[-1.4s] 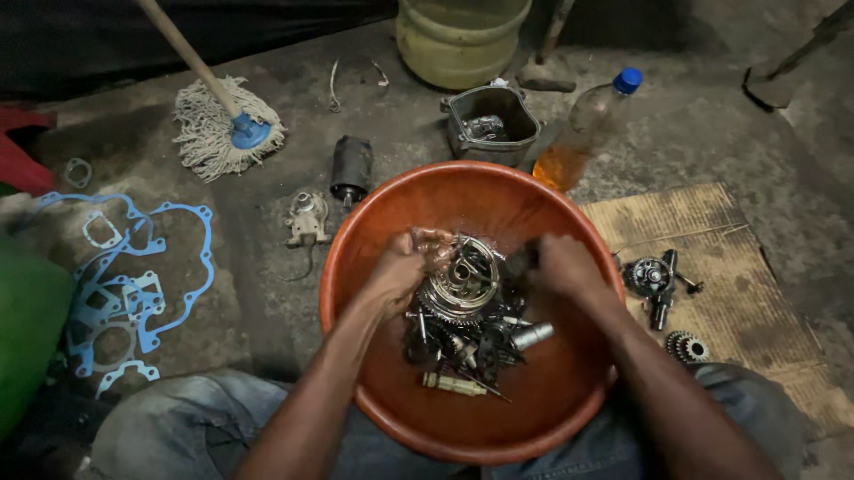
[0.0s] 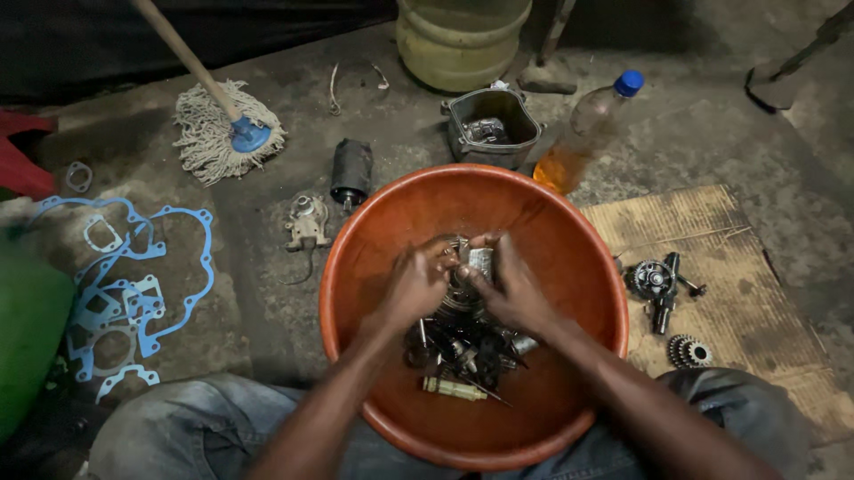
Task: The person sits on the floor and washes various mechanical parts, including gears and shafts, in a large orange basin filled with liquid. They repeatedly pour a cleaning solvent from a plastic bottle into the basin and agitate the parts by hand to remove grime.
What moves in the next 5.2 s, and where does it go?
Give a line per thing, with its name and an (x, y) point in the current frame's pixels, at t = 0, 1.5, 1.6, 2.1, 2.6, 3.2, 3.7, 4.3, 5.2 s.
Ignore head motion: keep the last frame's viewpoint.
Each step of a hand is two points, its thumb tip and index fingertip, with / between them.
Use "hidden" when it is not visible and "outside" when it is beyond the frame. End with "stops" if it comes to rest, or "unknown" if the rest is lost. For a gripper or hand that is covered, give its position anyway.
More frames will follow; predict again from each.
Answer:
small silvery rectangular scrubber: (480, 263) (474, 272) (465, 279) (523, 253) (524, 262) (480, 254) (480, 264) (477, 274) (508, 294)
small metal bolt-like part: (447, 256) (444, 265) (447, 267) (433, 251) (433, 248) (454, 257) (453, 266) (451, 273) (436, 252)
left hand: (436, 280)/(448, 248) (461, 272)/(450, 277) (454, 272)/(449, 285) (447, 248)/(455, 258) (446, 248)/(449, 261) (441, 275)/(458, 252) (451, 276)/(459, 271) (457, 281)/(458, 277) (446, 250)/(455, 257)
right hand: (467, 271)/(479, 240) (483, 252)/(464, 260) (464, 281)/(468, 265) (521, 264)/(540, 231) (518, 278)/(525, 264) (474, 268)/(478, 233) (465, 267)/(471, 247) (465, 273)/(470, 263) (570, 213)/(579, 210)

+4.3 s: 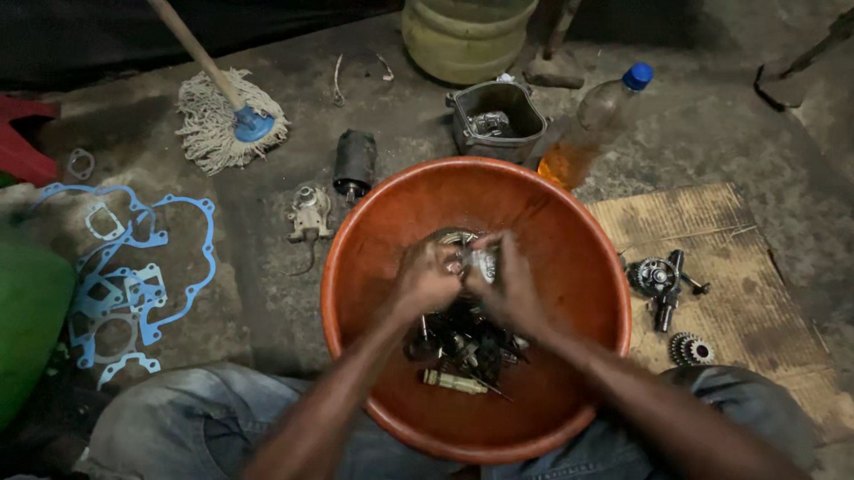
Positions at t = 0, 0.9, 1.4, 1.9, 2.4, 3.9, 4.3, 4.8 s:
small silvery rectangular scrubber: (483, 264) (514, 285) stops
small metal bolt-like part: (456, 263) (441, 242) (439, 248) (443, 249) (460, 241) (438, 237) (453, 239) (471, 241)
metal scissors: hidden hidden hidden (611, 207) (584, 177) (535, 191) (567, 191) (549, 184)
left hand: (462, 271)/(463, 267) (452, 240)/(461, 247) (444, 249)/(456, 245) (452, 247)/(460, 247) (467, 233)/(476, 237) (461, 230)/(454, 222) (477, 246)/(473, 234) (478, 249)/(484, 238)
right hand: (471, 263)/(476, 253) (577, 206)/(587, 203) (586, 239)/(593, 240) (594, 214)/(606, 208) (621, 147)/(635, 114) (512, 211)/(521, 194) (531, 191)/(530, 194) (505, 210)/(511, 204)

